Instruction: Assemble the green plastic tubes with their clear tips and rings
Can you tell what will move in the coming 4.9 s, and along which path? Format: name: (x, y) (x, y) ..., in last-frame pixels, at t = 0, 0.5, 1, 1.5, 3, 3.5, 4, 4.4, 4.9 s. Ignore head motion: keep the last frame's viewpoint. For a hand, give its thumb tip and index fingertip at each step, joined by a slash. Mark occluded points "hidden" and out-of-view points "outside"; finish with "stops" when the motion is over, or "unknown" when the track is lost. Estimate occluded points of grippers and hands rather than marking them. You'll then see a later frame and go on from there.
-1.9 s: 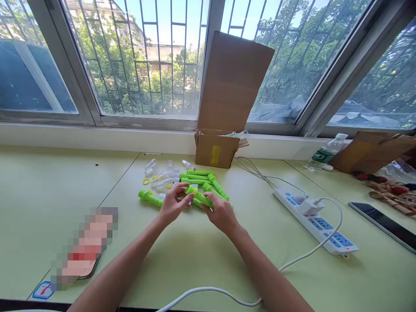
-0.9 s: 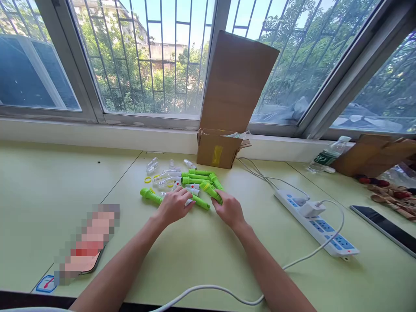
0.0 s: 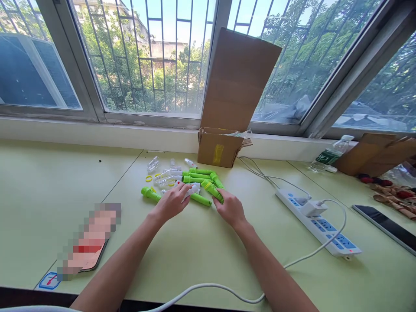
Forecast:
green plastic tube with yellow ring: (213, 191) (213, 191) (212, 190) (208, 193) (212, 189) (211, 190) (211, 190) (209, 193) (205, 196)
white insert with red dot: (187, 196) (185, 191) (185, 183) (191, 186) (199, 175) (198, 175) (197, 177) (193, 182) (187, 186)
clear plastic tip: hidden hidden hidden hidden hidden (171, 183) (182, 181) (173, 182) (176, 184)
left hand: (188, 197)/(192, 190) (185, 187)/(185, 183) (185, 186)/(180, 183) (186, 187)/(183, 185) (182, 191)/(182, 188) (171, 204)/(178, 190) (184, 189)/(183, 178) (181, 179)/(177, 178) (184, 183)/(177, 181)
right hand: (216, 198)/(215, 190) (215, 198)/(215, 191) (215, 198)/(214, 191) (210, 200)/(207, 190) (213, 198)/(212, 193) (213, 197)/(212, 193) (212, 199)/(212, 193) (211, 201)/(210, 194) (210, 205)/(208, 196)

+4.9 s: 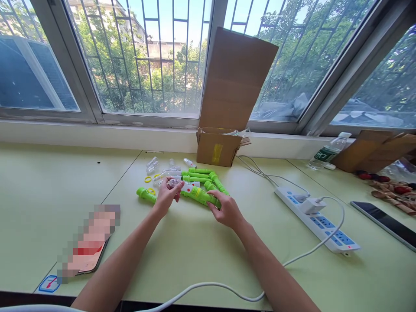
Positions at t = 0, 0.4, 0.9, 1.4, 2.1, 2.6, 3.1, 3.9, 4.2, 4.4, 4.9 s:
left hand: (183, 183)/(176, 181) (184, 182)/(185, 189) (184, 184)/(182, 178) (180, 183)/(178, 179) (182, 184)/(179, 179) (182, 184)/(179, 180) (181, 183)/(179, 181) (179, 181)/(177, 179) (178, 180)/(177, 179) (180, 181)/(178, 180) (182, 183)/(180, 180)
right hand: (210, 204)/(207, 195) (209, 204)/(208, 196) (207, 201)/(209, 191) (213, 193)/(213, 186) (216, 192)/(218, 184) (218, 190)/(219, 184) (215, 192)/(215, 187) (212, 194)/(214, 189) (213, 194)/(212, 188) (214, 194)/(213, 191) (216, 190)/(215, 195)

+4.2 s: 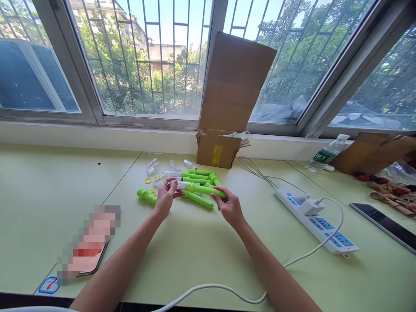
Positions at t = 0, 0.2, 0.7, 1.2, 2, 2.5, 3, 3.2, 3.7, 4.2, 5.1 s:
green plastic tube with yellow ring: (206, 190) (207, 190) (208, 191) (201, 193) (196, 196) (196, 197) (201, 195) (198, 197) (194, 200) (199, 206) (195, 199)
white insert with red dot: (182, 185) (183, 186) (184, 187) (183, 188) (177, 187) (179, 188) (183, 192) (181, 193) (177, 194) (179, 198) (177, 194)
clear plastic tip: (177, 185) (178, 185) (178, 186) (178, 187) (171, 183) (173, 184) (178, 191) (177, 192) stops
left hand: (178, 182)/(177, 180) (180, 182)/(178, 181) (183, 184)/(180, 182) (180, 181)/(179, 185) (177, 179)/(173, 186) (179, 182)/(175, 184) (182, 184)/(180, 192) (178, 185)/(176, 191) (174, 187)/(170, 194) (179, 191)/(172, 200) (175, 186)/(171, 193)
right hand: (213, 195)/(212, 190) (214, 195)/(213, 193) (216, 191)/(215, 196) (209, 201)/(208, 193) (202, 202)/(202, 208) (206, 198)/(206, 207) (210, 200)/(208, 192) (206, 204)/(204, 196) (202, 204)/(201, 210) (207, 206)/(206, 216) (203, 207)/(201, 198)

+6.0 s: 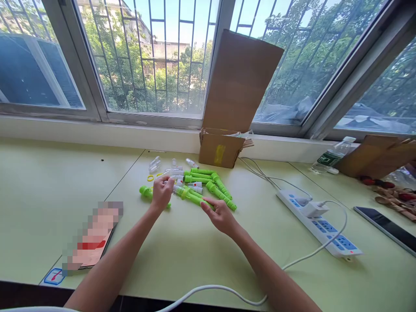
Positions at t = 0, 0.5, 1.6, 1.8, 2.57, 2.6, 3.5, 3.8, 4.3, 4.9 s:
green plastic tube with yellow ring: (196, 198) (199, 203) (203, 197) (200, 197) (219, 171) (220, 170) (223, 171) (229, 177) (237, 179) (237, 178)
white insert with red dot: (177, 190) (179, 192) (185, 193) (184, 192) (202, 164) (202, 164) (212, 166) (223, 169) (234, 169) (234, 169)
clear plastic tip: (174, 188) (175, 190) (178, 192) (179, 191) (193, 163) (193, 163) (209, 164) (222, 166) (232, 167) (233, 167)
left hand: (173, 181)/(168, 188) (174, 181)/(169, 190) (182, 183)/(181, 185) (182, 183)/(180, 184) (190, 193)/(191, 189) (191, 194)/(192, 191) (194, 200)/(195, 198) stops
right hand: (202, 205)/(201, 210) (206, 201)/(203, 212) (209, 200)/(207, 192) (206, 204)/(203, 194) (226, 177)/(224, 172) (226, 176)/(225, 171) (229, 176)/(229, 173) (231, 184)/(235, 184) (237, 185)/(243, 188) (239, 182)/(243, 183)

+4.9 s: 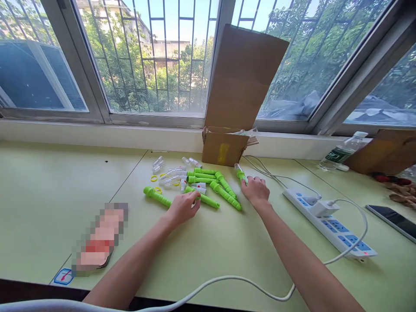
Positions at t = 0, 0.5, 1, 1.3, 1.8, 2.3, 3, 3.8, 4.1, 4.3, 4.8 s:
left hand: (198, 201)/(200, 200) (199, 202)/(200, 200) (198, 201)/(199, 203) (198, 199)/(193, 204) (187, 190)/(186, 188) (177, 192)/(176, 190) (178, 194)/(180, 188) (179, 194)/(181, 187) (179, 193)/(178, 191) (179, 192)/(178, 191) (185, 185)/(183, 182)
right hand: (244, 181)/(247, 182) (225, 187)/(226, 183) (228, 188)/(230, 185) (228, 189)/(229, 189) (224, 193)/(225, 194) (222, 195)/(224, 195) (222, 197)/(223, 196) (222, 197)/(223, 196) (222, 197)/(222, 196) (221, 198)/(222, 195) (223, 195)/(224, 191)

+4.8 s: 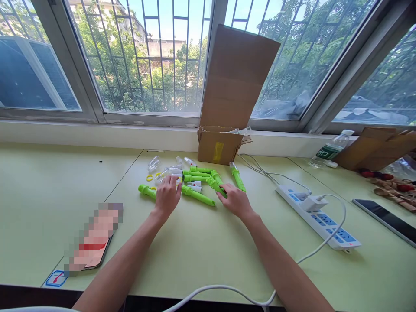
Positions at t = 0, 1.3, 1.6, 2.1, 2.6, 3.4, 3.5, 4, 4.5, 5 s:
green plastic tube: (216, 187) (202, 195) (204, 195) stops
yellow plastic ring: hidden (190, 190) (193, 191) (198, 195) (199, 193) stops
left hand: (180, 184)/(179, 180) (198, 194)/(193, 188) (198, 197)/(195, 192) (199, 201)/(197, 199) (197, 198)/(196, 198) (198, 199)/(200, 199) (199, 198)/(200, 198) (200, 196)/(196, 195) (201, 197)/(196, 197) (204, 201)/(194, 199)
right hand: (218, 193)/(219, 189) (207, 201)/(204, 193) (206, 201)/(204, 190) (208, 202)/(198, 189) (207, 202)/(201, 188) (207, 203)/(200, 188) (207, 203)/(201, 188) (205, 201)/(201, 185) (204, 202)/(201, 186) (203, 204)/(199, 187)

